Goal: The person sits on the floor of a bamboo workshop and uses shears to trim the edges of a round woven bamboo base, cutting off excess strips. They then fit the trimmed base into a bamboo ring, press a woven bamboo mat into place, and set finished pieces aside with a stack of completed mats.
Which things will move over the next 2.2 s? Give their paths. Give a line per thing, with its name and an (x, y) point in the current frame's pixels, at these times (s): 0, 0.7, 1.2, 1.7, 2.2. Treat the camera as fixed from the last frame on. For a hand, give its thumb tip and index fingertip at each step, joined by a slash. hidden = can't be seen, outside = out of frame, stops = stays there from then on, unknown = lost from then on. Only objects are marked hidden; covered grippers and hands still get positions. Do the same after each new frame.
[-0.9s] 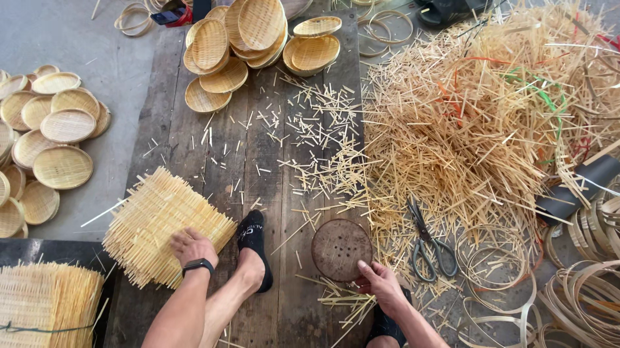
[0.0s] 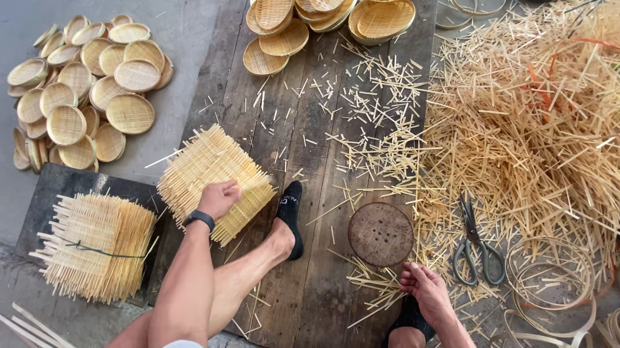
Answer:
square woven bamboo mat: (223, 186) (385, 238) (378, 249) (382, 254) (382, 254)
thin bamboo ring: (548, 274) (548, 274) (548, 274) (568, 325) outside
left hand: (240, 193)/(232, 177) (366, 264)/(364, 242) (343, 241)/(341, 231) (335, 226)/(312, 202) (442, 259)/(449, 267)
right hand: (416, 265)/(405, 267) (410, 249)/(413, 242) (405, 259)/(412, 251) (519, 312)/(523, 310) (473, 298)/(472, 283)

